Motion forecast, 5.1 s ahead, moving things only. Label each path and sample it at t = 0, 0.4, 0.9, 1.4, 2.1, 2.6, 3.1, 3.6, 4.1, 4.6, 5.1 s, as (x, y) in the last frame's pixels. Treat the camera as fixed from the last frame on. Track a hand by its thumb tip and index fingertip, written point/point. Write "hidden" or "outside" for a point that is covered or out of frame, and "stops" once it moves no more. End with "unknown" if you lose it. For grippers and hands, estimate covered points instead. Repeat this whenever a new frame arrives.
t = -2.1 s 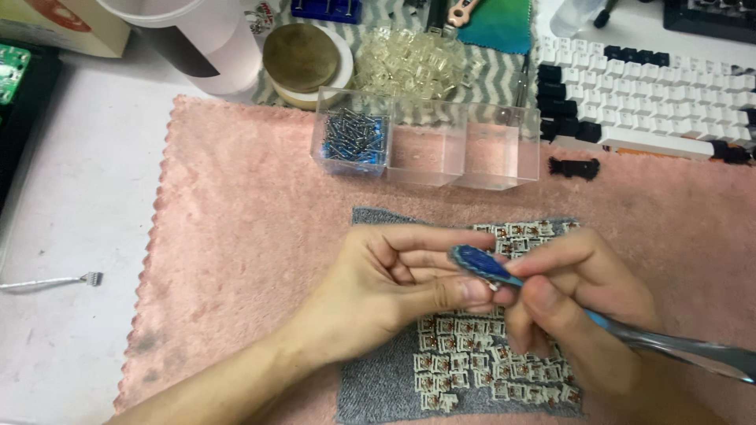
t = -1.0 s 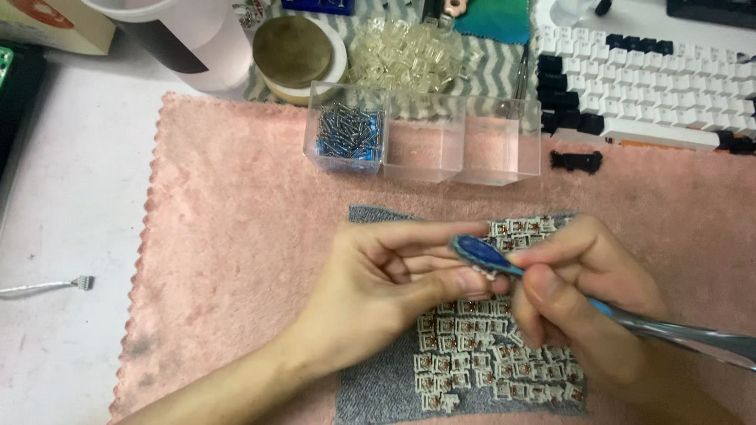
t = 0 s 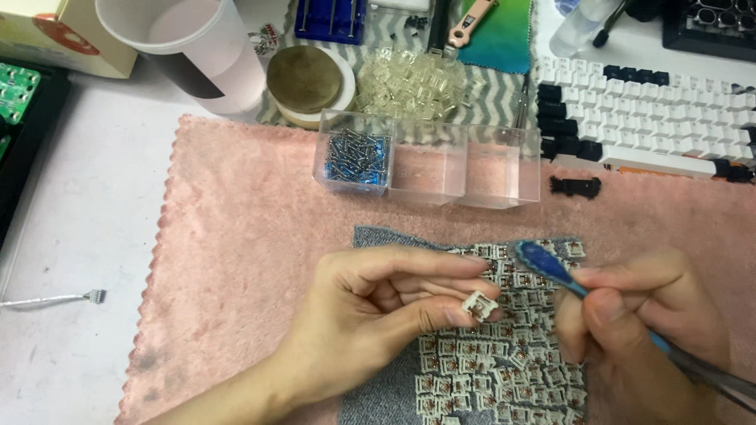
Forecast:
blue and gray toothbrush: (656, 340) (646, 349) (629, 340) (625, 351) (638, 345) outside (737, 312) (653, 326) (667, 378) (602, 377) (583, 373)
white switch housing: (480, 307) (500, 323) (489, 299) (475, 299) (454, 276) (473, 232) (492, 188) stops
white switch housing: hidden hidden hidden hidden hidden (454, 314) (454, 314) (435, 284) (498, 297) (499, 315) hidden
left hand: (466, 319)/(482, 269) (483, 344)/(481, 288) (485, 337)/(481, 246) (485, 341)/(481, 296) (466, 304)/(476, 276) (528, 197)/(556, 156) (433, 317)/(443, 297) (433, 302)/(430, 291) (498, 331)/(485, 287) (485, 333)/(482, 282) (483, 309)/(497, 284)
right hand: (598, 295)/(585, 279) (604, 316)/(584, 300) (552, 302)/(532, 307) (553, 317)/(528, 301) (580, 319)/(557, 281) (688, 234)/(673, 233) (660, 240)/(625, 195) (570, 289)/(556, 305) (593, 331)/(556, 340) (541, 335)/(514, 352) (524, 335)/(528, 381)

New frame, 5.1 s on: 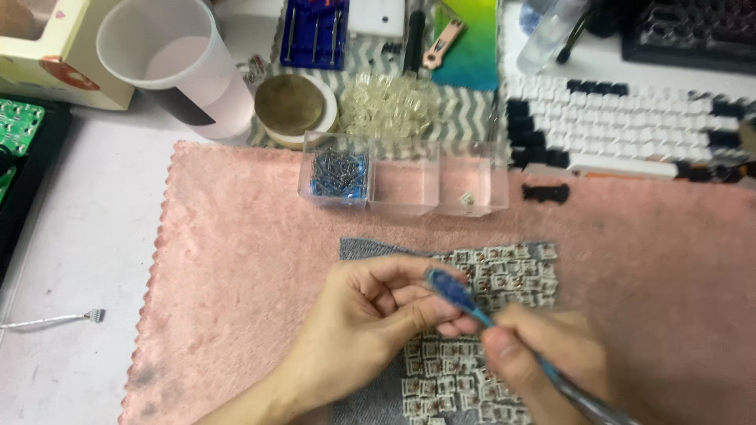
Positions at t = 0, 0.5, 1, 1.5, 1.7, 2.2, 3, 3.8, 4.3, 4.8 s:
blue and gray toothbrush: (547, 368) (553, 358) (573, 362) (579, 360) (584, 363) (571, 378) (569, 394) (582, 360) (576, 359) (591, 365)
white switch housing: hidden hidden hidden (443, 289) (446, 290) (458, 316) (467, 324) (458, 312) (450, 287) (454, 294)
left hand: (454, 313)/(468, 289) (451, 298)/(461, 281) (451, 298)/(455, 281) (441, 300)/(444, 268) (447, 308)/(449, 283) (461, 331)/(462, 307) (468, 346)/(468, 310) (463, 327)/(464, 309) (448, 311)/(453, 284) (449, 320)/(448, 301)
right hand: (491, 335)/(502, 379) (486, 313)/(499, 353) (496, 318)/(508, 356) (501, 324)/(515, 363) (511, 321)/(532, 361) (517, 348)/(521, 373) (527, 374)/(519, 396) (503, 335)/(521, 380) (516, 313)/(524, 359) (533, 328)/(526, 368)

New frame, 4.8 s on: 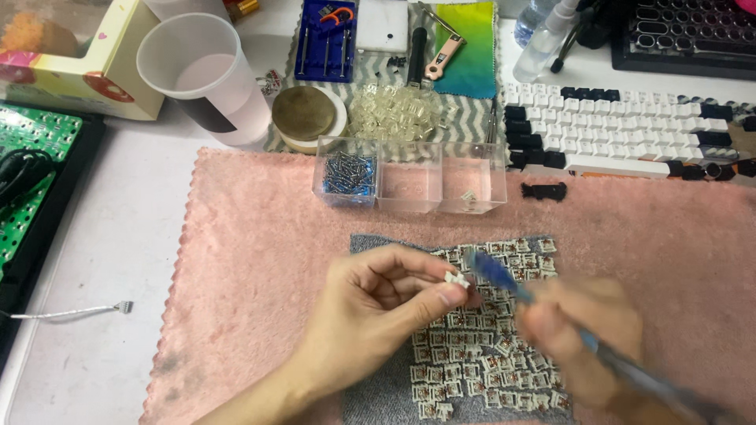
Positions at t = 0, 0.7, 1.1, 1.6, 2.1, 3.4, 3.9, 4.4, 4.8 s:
blue and gray toothbrush: (585, 338) (587, 343) (588, 352) (614, 349) (591, 375) (667, 272) (577, 301) (588, 286) (598, 294)
white switch housing: (457, 280) (449, 275) (448, 282) (454, 309) (438, 298) (451, 180) stops
left hand: (452, 298)/(451, 282) (445, 297)/(432, 278) (448, 306)/(450, 267) (469, 339)/(448, 298) (455, 319)/(446, 289) unknown
right hand: (530, 305)/(526, 346) (528, 321)/(539, 353) (525, 321)/(530, 356) (535, 331)/(571, 361) (518, 336)/(538, 368) (611, 222)/(594, 266) (531, 258)/(519, 276) (545, 240)/(524, 262) (541, 239)/(526, 285)

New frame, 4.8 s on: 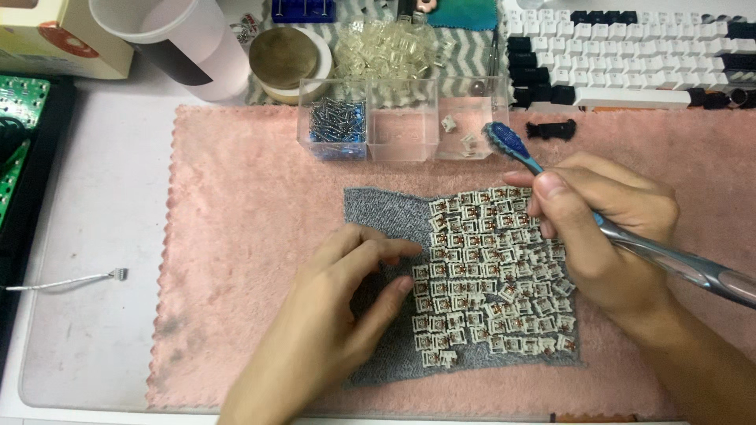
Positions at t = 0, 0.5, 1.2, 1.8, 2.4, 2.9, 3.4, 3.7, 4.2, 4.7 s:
blue and gray toothbrush: (608, 228) (619, 227) (634, 240) (574, 261) (581, 263) (556, 265) (565, 257) (582, 246) (571, 268) (581, 264)
white switch housing: (421, 273) (417, 274) (473, 229) (463, 233) (461, 243) stops
left hand: (411, 285)/(423, 259) (414, 282)/(420, 268) (472, 258)/(480, 220) (449, 247)/(455, 217) (452, 242)/(461, 244) (451, 245)/(465, 231) (453, 247)/(465, 231) (451, 241)/(463, 226) (448, 240)/(462, 230) (453, 238)/(463, 238)
right hand: (546, 173)/(530, 226) (557, 170)/(536, 218) (563, 236)/(562, 189) (504, 252)/(508, 231) (505, 255)/(508, 241) (488, 253)/(491, 243) (492, 248)/(497, 237) (504, 248)/(509, 235) (500, 255)/(506, 239) (494, 246)/(504, 236)

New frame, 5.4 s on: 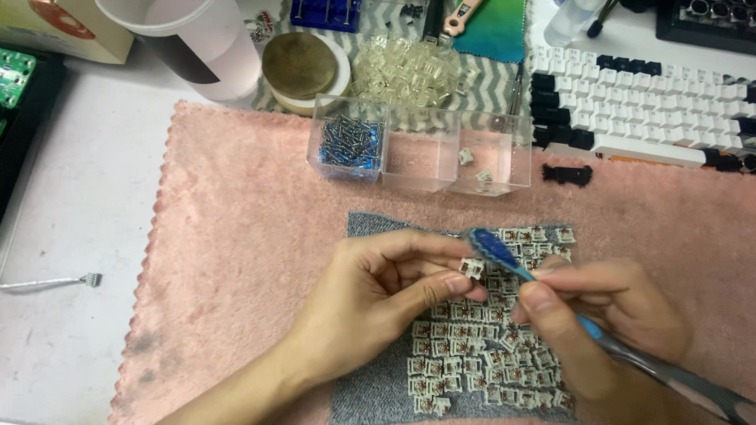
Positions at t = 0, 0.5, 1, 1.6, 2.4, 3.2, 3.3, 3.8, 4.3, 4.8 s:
blue and gray toothbrush: (597, 333) (586, 348) (603, 350) (598, 330) (603, 341) (709, 282) (706, 271) (698, 282) (668, 285) (595, 334)
white switch housing: (472, 269) (464, 258) (463, 267) (469, 274) (471, 274) (477, 209) (477, 200) (481, 158) stops
white switch housing: (448, 241) (448, 241) (448, 241) (448, 241) (448, 241) (448, 241) (448, 241) (448, 241) (447, 238) (485, 290)
left hand: (462, 289)/(474, 259) (455, 284)/(455, 220) (465, 291)/(439, 195) (468, 297)/(463, 221) (469, 293)/(483, 248) (504, 179)/(515, 151) (530, 166)/(540, 145) (439, 266)/(455, 240) (448, 247)/(465, 227) (473, 300)/(486, 218)
right hand: (530, 288)/(543, 278) (510, 301)/(509, 290) (518, 301)/(526, 286) (521, 294)/(529, 282) (530, 309)/(532, 307) (627, 211)/(631, 220) (627, 201)/(631, 215) (631, 215)/(628, 225) (603, 228)/(605, 231) (519, 305)/(527, 290)

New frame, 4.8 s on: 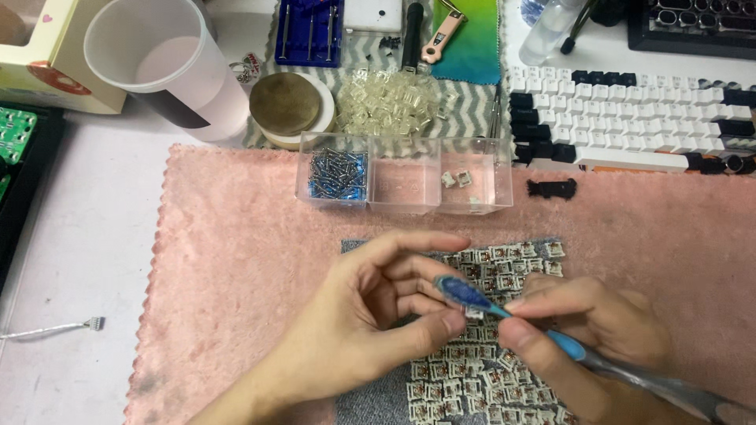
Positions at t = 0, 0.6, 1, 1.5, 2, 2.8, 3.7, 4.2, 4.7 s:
blue and gray toothbrush: (581, 352) (583, 349) (581, 349) (568, 371) (585, 353) (574, 357) (593, 372) (638, 346) (593, 382)
white switch housing: (474, 312) (471, 296) (466, 295) (465, 295) (463, 295) hidden hidden (464, 315) (471, 321)
left hand: (457, 326)/(465, 243) (463, 316)/(462, 253) (456, 312)/(451, 252) (459, 318)/(450, 248) (460, 316)/(447, 246) (464, 320)/(441, 241) (471, 328)/(442, 224) (468, 338)/(442, 248) (464, 347)/(481, 277)
right hand: (507, 325)/(513, 310) (513, 314)/(520, 304) (510, 314)/(515, 304) (498, 331)/(507, 326) (510, 322)/(518, 337) (513, 320)/(517, 331) (510, 329)/(514, 337) (575, 286)/(582, 271) (521, 344)/(521, 307)

